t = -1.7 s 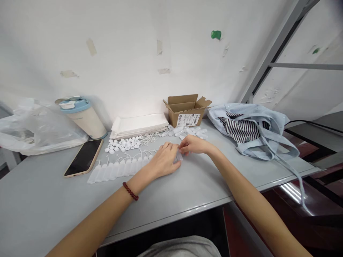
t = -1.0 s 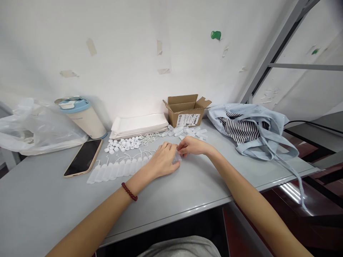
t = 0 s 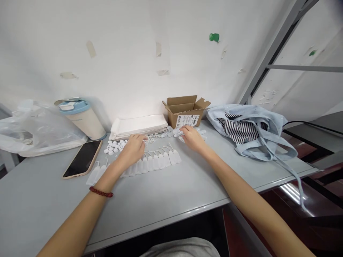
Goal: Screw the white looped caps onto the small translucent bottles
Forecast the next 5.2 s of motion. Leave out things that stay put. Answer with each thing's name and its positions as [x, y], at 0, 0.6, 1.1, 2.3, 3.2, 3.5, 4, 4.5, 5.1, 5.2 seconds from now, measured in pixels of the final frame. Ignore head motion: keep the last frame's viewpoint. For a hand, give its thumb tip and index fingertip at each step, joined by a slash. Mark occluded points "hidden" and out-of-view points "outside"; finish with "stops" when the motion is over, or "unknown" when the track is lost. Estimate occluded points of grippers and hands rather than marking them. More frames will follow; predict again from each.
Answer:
small translucent bottle: hidden [183, 139] [182, 139] [167, 141] [163, 145] [163, 144] [168, 146] [169, 138] [192, 122] [192, 123]
white looped cap: hidden hidden hidden [140, 138] [152, 144] [155, 145] [165, 145] [165, 142] [190, 114] [189, 115]
left hand: [145, 142]/[150, 141] [151, 144]/[155, 142] [153, 146]/[156, 145] [145, 136]/[143, 126] [159, 140]/[158, 146] [161, 142]/[160, 145] [162, 144]/[166, 144] [166, 144]/[168, 142] [187, 151]/[192, 153] [190, 149]/[191, 152]
right hand: [184, 136]/[179, 131] [183, 137]/[180, 135] [185, 142]/[182, 137] [170, 144]/[166, 139] [166, 148]/[162, 137] [164, 149]/[158, 139] [164, 150]/[160, 139] [170, 140]/[167, 134] [189, 123]/[192, 119] [190, 124]/[193, 120]

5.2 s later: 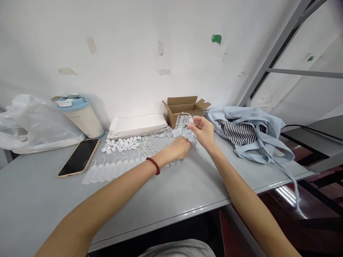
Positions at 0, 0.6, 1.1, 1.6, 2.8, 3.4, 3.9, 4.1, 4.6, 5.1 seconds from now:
small translucent bottle: [191, 124] [183, 148] [181, 149] [177, 151] [180, 157] stops
white looped cap: [189, 116] [178, 142] [176, 143] [173, 145] hidden [176, 148] stops
small translucent bottle: hidden hidden hidden hidden hidden hidden [184, 140] [184, 139] [184, 140] [176, 132]
left hand: [189, 150]/[190, 153] [167, 149]/[173, 150] [174, 153]/[175, 146] [177, 156]/[177, 143] [171, 145]/[172, 139] [151, 139]/[155, 135] [148, 145]/[150, 146] [152, 146]/[153, 148] [149, 139]/[152, 141] [149, 133]/[150, 134]
right hand: [189, 125]/[192, 121] [181, 146]/[184, 145] [177, 147]/[180, 146] [173, 149]/[178, 146] [175, 154]/[181, 154] [178, 147]/[183, 149] [186, 141]/[185, 139] [186, 143]/[184, 140] [185, 143]/[182, 140] [178, 133]/[182, 130]

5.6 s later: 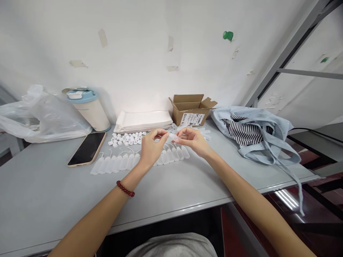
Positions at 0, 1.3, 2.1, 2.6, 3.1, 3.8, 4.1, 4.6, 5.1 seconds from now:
small translucent bottle: [174, 137] [179, 137] [184, 132] [189, 139] [193, 149] [190, 151] stops
white looped cap: [167, 133] [177, 133] [180, 127] [187, 134] hidden hidden hidden hidden hidden
left hand: [168, 134]/[169, 134] [175, 143]/[182, 142] [184, 147]/[185, 135] [193, 148]/[191, 140] [195, 154]/[192, 147] [192, 155]/[189, 149] stops
right hand: [176, 142]/[180, 138] [175, 142]/[177, 136] [180, 136]/[186, 135] [187, 140]/[191, 141] [192, 147]/[194, 149] stops

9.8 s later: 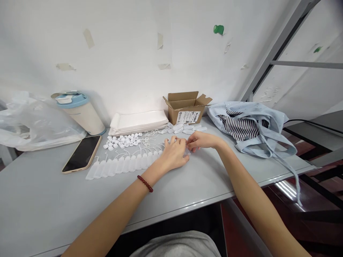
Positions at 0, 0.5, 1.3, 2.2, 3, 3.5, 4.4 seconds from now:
small translucent bottle: hidden hidden [199, 139] [187, 127] [166, 140] [168, 142] [164, 143]
white looped cap: hidden hidden [148, 142] [138, 129] [161, 139] [164, 141] [161, 144]
left hand: [188, 154]/[186, 147] [188, 155]/[186, 147] [146, 144]/[149, 145] [140, 127]/[141, 128] [162, 140]/[164, 141] [164, 142]/[167, 141] [160, 146]/[166, 141]
right hand: [188, 148]/[188, 151] [188, 148]/[189, 150] [198, 138]/[199, 136] [188, 130]/[188, 128] [168, 143]/[164, 141] [168, 144]/[164, 136] [163, 145]/[165, 141]

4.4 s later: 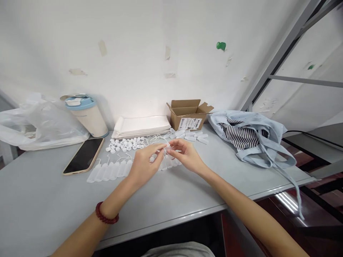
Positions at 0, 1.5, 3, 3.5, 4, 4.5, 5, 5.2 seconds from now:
small translucent bottle: [167, 148] [122, 197] [112, 196] stops
white looped cap: [164, 149] [123, 183] [115, 182] stops
left hand: [163, 151]/[169, 147] [124, 203]/[129, 185] [129, 168]/[132, 162] [140, 146]/[144, 147] [139, 143]/[144, 149] [142, 141]/[144, 143] [145, 143]/[145, 144] [146, 143]/[146, 146]
right hand: [166, 150]/[168, 147] [152, 184]/[143, 175] [177, 138]/[175, 139] [190, 134]/[187, 134] [190, 136]/[182, 134] [189, 139]/[180, 136] stops

